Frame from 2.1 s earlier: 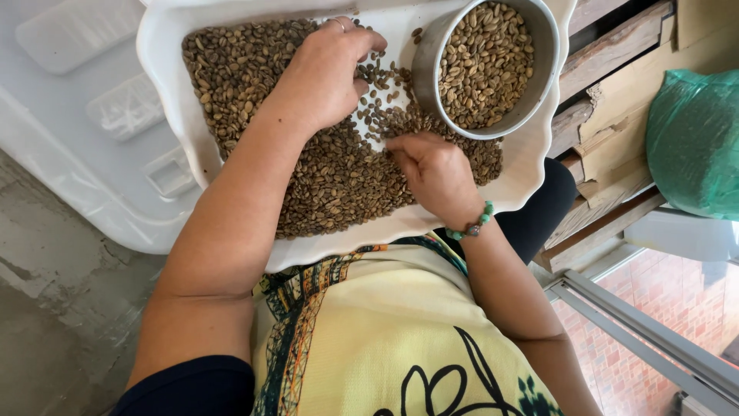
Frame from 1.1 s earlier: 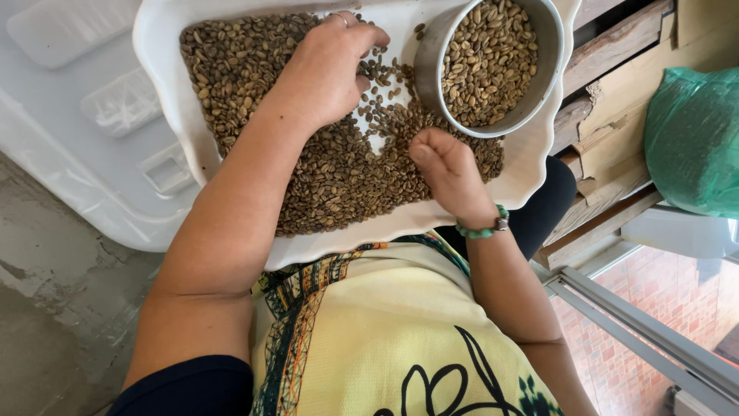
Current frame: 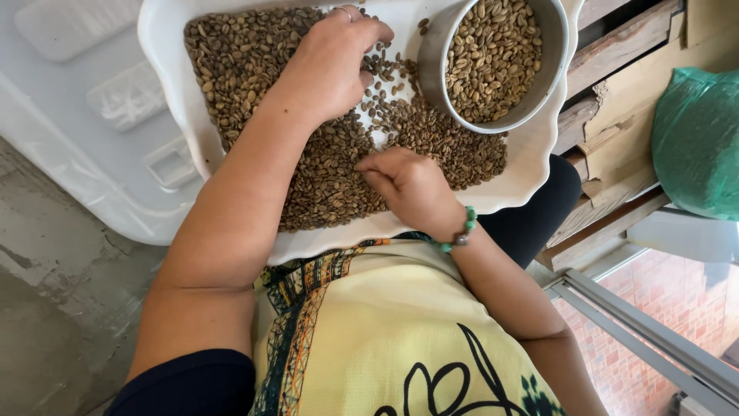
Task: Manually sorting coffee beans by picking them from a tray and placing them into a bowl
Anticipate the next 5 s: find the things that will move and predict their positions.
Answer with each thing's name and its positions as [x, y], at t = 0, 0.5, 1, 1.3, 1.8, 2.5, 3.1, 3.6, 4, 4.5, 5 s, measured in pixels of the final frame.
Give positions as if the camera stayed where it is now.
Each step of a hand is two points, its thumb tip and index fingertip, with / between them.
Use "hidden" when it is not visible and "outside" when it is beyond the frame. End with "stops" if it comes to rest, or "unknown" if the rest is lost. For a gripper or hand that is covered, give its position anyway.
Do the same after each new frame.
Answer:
right hand: [364, 173]/[356, 169] [359, 170]/[358, 163] [427, 168]/[431, 177] [451, 171]/[444, 176] [386, 171]/[379, 161] [398, 178]/[387, 171] [416, 174]/[409, 176] [413, 184]/[405, 188] [410, 186]/[415, 193] [429, 170]/[419, 180] [426, 164]/[399, 164]

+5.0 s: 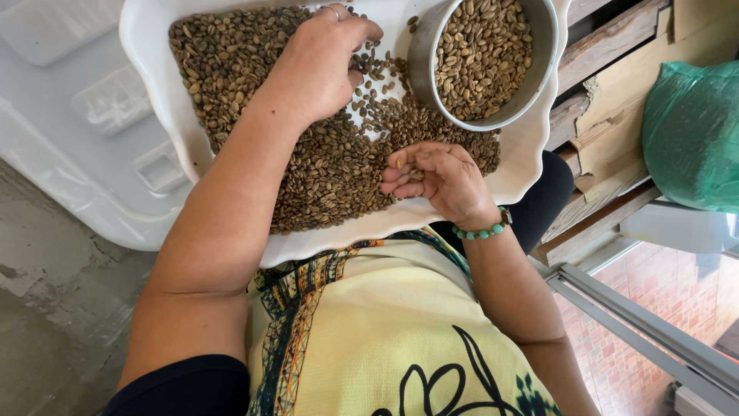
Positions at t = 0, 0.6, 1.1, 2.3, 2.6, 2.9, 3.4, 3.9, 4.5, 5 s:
right hand: [417, 162]/[391, 163] [513, 100]/[502, 109] [385, 167]/[382, 165] [444, 163]/[433, 151] [409, 155]/[400, 151] [405, 144]/[394, 137] [390, 145]/[392, 155] [434, 168]/[428, 165] [394, 153]/[402, 162] [395, 149]/[393, 154]

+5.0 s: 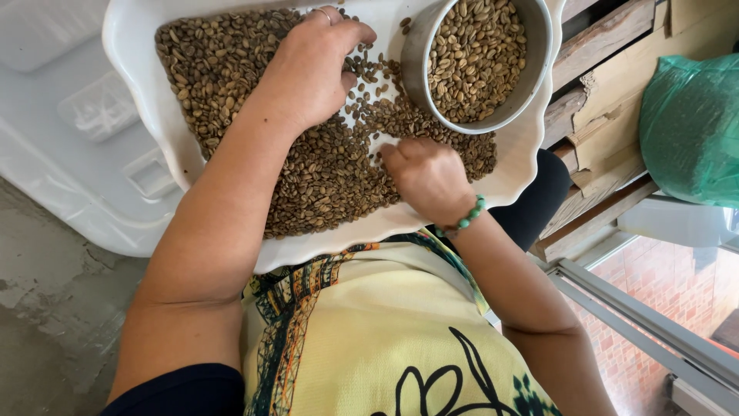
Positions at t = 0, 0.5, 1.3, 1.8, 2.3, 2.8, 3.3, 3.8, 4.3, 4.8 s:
left hand: [352, 82]/[370, 34] [357, 85]/[372, 38] [367, 116]/[378, 44] [367, 121]/[385, 76] [363, 123]/[372, 118] [351, 138]/[372, 122] [359, 134]/[358, 127] [376, 131]/[385, 109] [386, 126]/[390, 106] [383, 115]/[385, 115]
right hand: [389, 151]/[387, 156] [391, 150]/[400, 159] [405, 155]/[402, 149] [393, 150]/[402, 158] [393, 152]/[397, 166] [397, 160]/[394, 171] [467, 169]/[460, 173] [420, 159]/[416, 161] [420, 156]/[414, 154] [424, 151]/[417, 147]

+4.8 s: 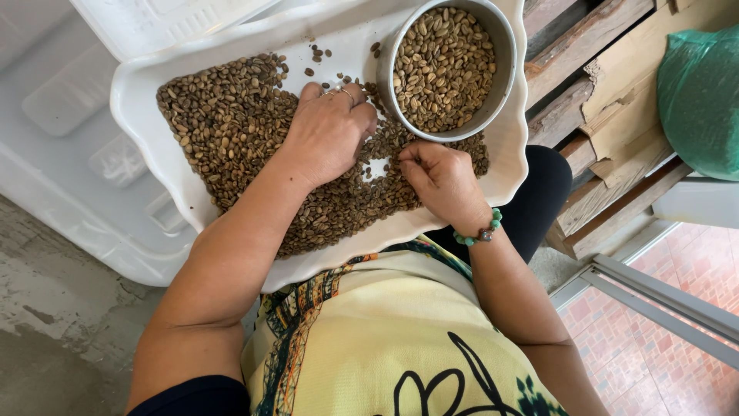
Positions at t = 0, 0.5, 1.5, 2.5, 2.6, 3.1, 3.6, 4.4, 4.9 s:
left hand: [364, 132]/[366, 132] [365, 133]/[369, 133] [375, 142]/[371, 134] [389, 150]/[378, 149] [395, 156]/[383, 154] [308, 69]/[324, 57] [320, 103]/[330, 76] [336, 118]/[342, 93] [352, 118]/[355, 110]
right hand: [407, 161]/[400, 158] [390, 148]/[382, 138] [420, 159]/[409, 157] [399, 149]/[390, 158] [403, 151]/[393, 164] [432, 139]/[431, 176] [425, 117]/[417, 123] [388, 194]/[378, 167] [487, 163]/[486, 165]

